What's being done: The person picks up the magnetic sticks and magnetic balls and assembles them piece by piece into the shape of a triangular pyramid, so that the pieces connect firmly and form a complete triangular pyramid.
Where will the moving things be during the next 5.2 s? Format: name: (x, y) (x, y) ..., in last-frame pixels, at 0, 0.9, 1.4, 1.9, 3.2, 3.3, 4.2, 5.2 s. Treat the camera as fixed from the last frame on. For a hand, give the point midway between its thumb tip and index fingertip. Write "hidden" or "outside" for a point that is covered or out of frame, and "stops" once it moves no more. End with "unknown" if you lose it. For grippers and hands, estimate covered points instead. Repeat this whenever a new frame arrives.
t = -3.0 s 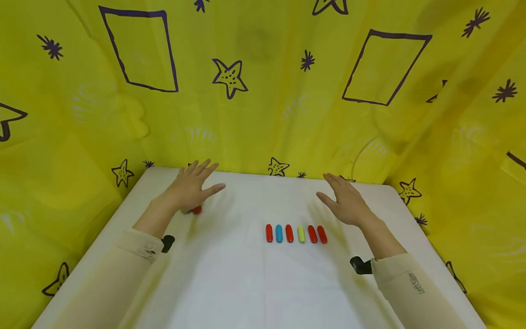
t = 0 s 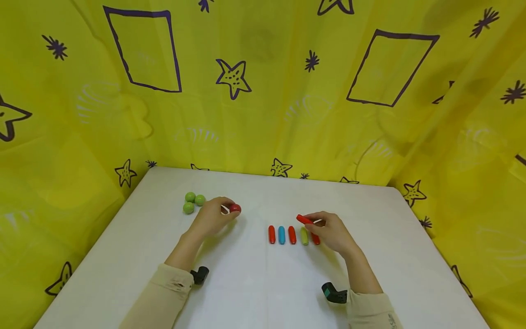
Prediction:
red magnetic ball: (235, 209) (259, 212) (262, 214) (263, 216) (258, 211) stops
red magnetic stick: (305, 220) (284, 216) (280, 217) (277, 217) (270, 202) (269, 202) (266, 200) (264, 195)
red magnetic stick: (316, 239) (316, 239) (316, 239) (316, 239) (316, 239) (316, 239) (314, 223) (291, 210)
left hand: (240, 210) (265, 215) (269, 219) (270, 218) (265, 214) stops
right hand: (309, 224) (288, 220) (283, 221) (282, 219) (315, 222) (315, 225) (315, 217) (297, 211)

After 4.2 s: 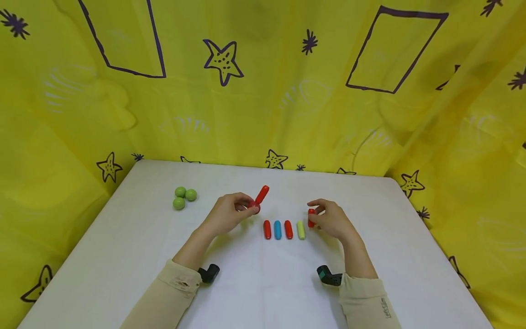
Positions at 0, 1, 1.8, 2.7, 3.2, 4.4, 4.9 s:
red magnetic ball: (255, 207) (255, 204) (258, 207) (260, 208) (262, 212) (266, 212) (268, 213)
red magnetic stick: (311, 218) (288, 205) (276, 208) (274, 209) (276, 207) (280, 204) (281, 203)
right hand: (312, 211) (293, 205) (284, 209) (282, 209) (284, 206) (269, 216) (272, 216)

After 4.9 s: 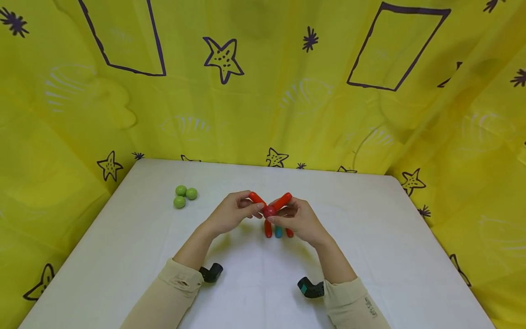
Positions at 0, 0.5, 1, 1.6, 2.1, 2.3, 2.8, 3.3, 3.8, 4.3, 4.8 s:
red magnetic ball: (269, 211) (276, 207) (280, 203) (280, 202) (281, 203) (282, 202) (284, 202) (283, 203) (283, 202) (282, 203) (279, 204)
red magnetic stick: (282, 201) (280, 191) (280, 186) (281, 186) (282, 186) (283, 186) (285, 186) (284, 186) (285, 186) (282, 187) (280, 188)
green magnetic ball: (179, 202) (179, 202) (179, 202) (180, 201) (181, 199) (181, 199) (186, 192) (221, 191) (240, 198) (244, 199) (247, 201)
left hand: (267, 208) (265, 206) (255, 200) (205, 185) (186, 198) (184, 199) (190, 192) (229, 190) (250, 198) (254, 199) (255, 200)
right hand: (272, 215) (278, 207) (281, 200) stops

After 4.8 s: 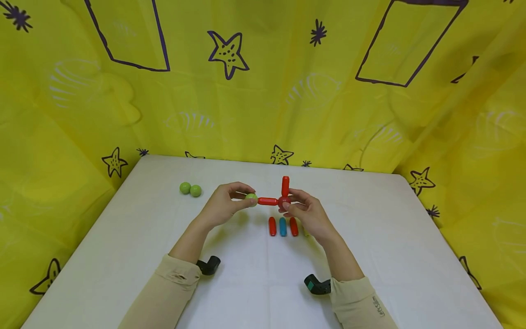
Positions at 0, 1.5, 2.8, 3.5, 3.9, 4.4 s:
red magnetic ball: (284, 203) (281, 209) (279, 211) stops
red magnetic stick: (267, 201) (265, 213) (265, 218) stops
red magnetic stick: (285, 186) (272, 194) (267, 199) (265, 200) (264, 201) (262, 203)
green magnetic ball: (251, 199) (250, 216) (252, 226) (252, 227) (252, 230) (251, 232)
green magnetic ball: (196, 190) (196, 190) (197, 191) (218, 197) (240, 195) (247, 196)
left hand: (260, 199) (258, 216) (204, 190) (223, 196) (247, 195) (254, 195)
right hand: (287, 198) (282, 205) (278, 209) stops

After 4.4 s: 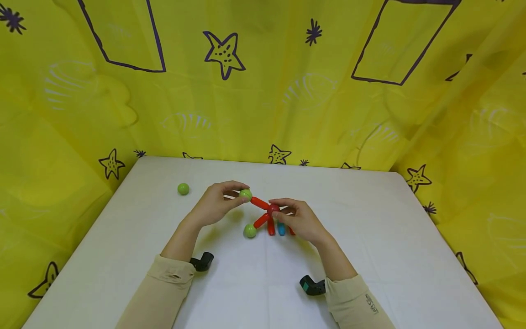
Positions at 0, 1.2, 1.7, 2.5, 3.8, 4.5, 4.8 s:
red magnetic ball: (274, 210) (265, 213) (260, 214) (254, 212) (253, 211) (246, 201) (245, 201)
red magnetic stick: (261, 220) (260, 229) (261, 232) (261, 227) (262, 224) (255, 211) (256, 212)
red magnetic stick: (260, 203) (248, 212) (249, 215) (245, 215) (245, 216) (239, 219) (240, 219)
red magnetic stick: (271, 227) (271, 227) (271, 227) (271, 227) (271, 227) (259, 207) (260, 207)
yellow magnetic stick: hidden hidden hidden (304, 226) (295, 216) (272, 217) (259, 227)
green magnetic ball: (250, 231) (254, 244) (262, 248) (266, 240) (268, 236) (263, 221) (262, 220)
green magnetic ball: (245, 196) (235, 211) hidden hidden (234, 230) stops
left hand: (252, 195) (260, 216) (264, 218) (259, 216) (261, 217) (254, 206) (254, 206)
right hand: (274, 209) (267, 214) (264, 214) (297, 209) (295, 213) (274, 218) (264, 226)

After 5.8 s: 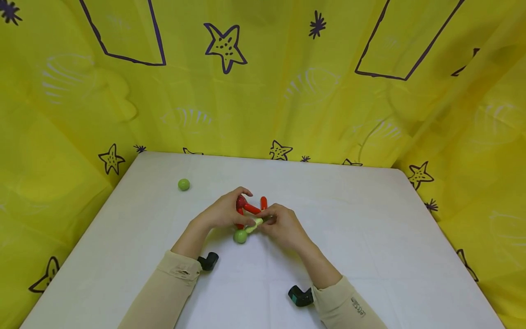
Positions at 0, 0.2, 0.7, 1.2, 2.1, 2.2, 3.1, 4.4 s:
red magnetic stick: (264, 203) (264, 203) (264, 203) (264, 208) (265, 213) (265, 212) (270, 214) (261, 210)
yellow magnetic stick: (254, 226) (254, 226) (253, 226) (243, 227) (243, 228) (245, 229) (245, 229) hidden
green magnetic ball: (240, 237) (239, 237) (240, 236) (228, 232) (229, 233) (230, 233) (231, 234) hidden
right hand: (261, 224) (262, 224) (267, 218) (264, 223) (272, 213) (272, 212) (272, 215) (262, 210)

